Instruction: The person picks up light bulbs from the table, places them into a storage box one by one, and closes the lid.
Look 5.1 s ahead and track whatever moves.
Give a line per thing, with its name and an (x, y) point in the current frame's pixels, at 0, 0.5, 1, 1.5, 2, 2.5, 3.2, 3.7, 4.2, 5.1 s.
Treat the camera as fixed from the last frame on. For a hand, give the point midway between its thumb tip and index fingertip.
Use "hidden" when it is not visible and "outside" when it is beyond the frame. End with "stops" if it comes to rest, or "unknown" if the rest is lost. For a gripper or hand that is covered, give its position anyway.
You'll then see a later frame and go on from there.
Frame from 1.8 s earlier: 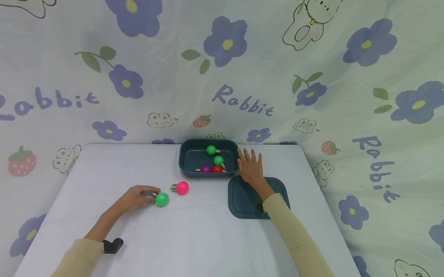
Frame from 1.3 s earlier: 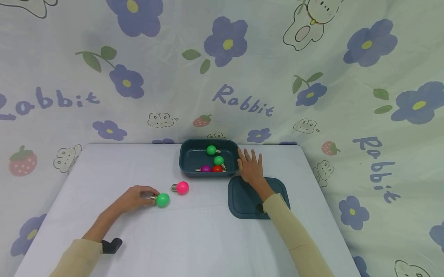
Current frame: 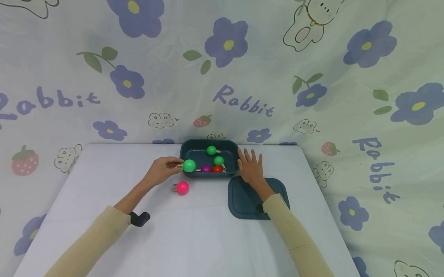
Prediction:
green light bulb: (188, 165) (201, 159) (206, 159) (209, 160) stops
left hand: (173, 167) (188, 160) (194, 159) (197, 160) (199, 161) (198, 160) (190, 159) (171, 174) (166, 187) (168, 188)

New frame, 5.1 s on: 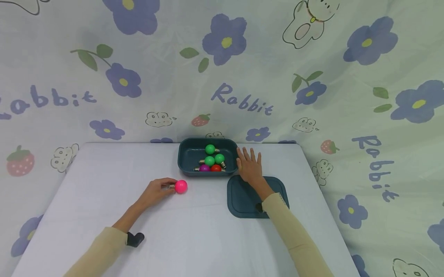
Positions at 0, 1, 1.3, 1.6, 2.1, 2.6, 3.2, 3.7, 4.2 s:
pink light bulb: (180, 186) (187, 162) (192, 157) (198, 154) (201, 152) (201, 151) (201, 153) stops
left hand: (167, 187) (174, 164) (179, 158) (185, 155) (189, 153) (189, 153) (189, 154) stops

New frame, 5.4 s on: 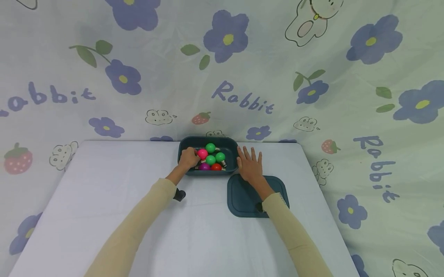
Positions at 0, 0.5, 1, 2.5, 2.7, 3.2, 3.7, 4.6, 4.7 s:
left hand: (190, 157) (188, 153) (186, 153) (216, 197) (217, 198) (222, 199) stops

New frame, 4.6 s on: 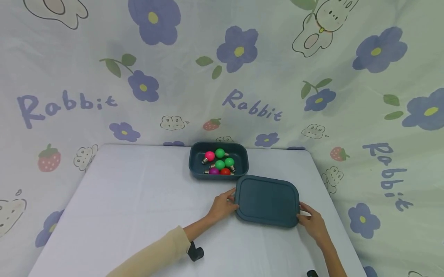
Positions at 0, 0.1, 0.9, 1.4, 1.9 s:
dark teal box lid: (267, 201) (268, 201) (245, 178) (226, 163) (218, 157)
left hand: (230, 198) (230, 199) (205, 178) (188, 163) (181, 156)
right hand: (294, 211) (295, 211) (272, 186) (251, 167) (241, 159)

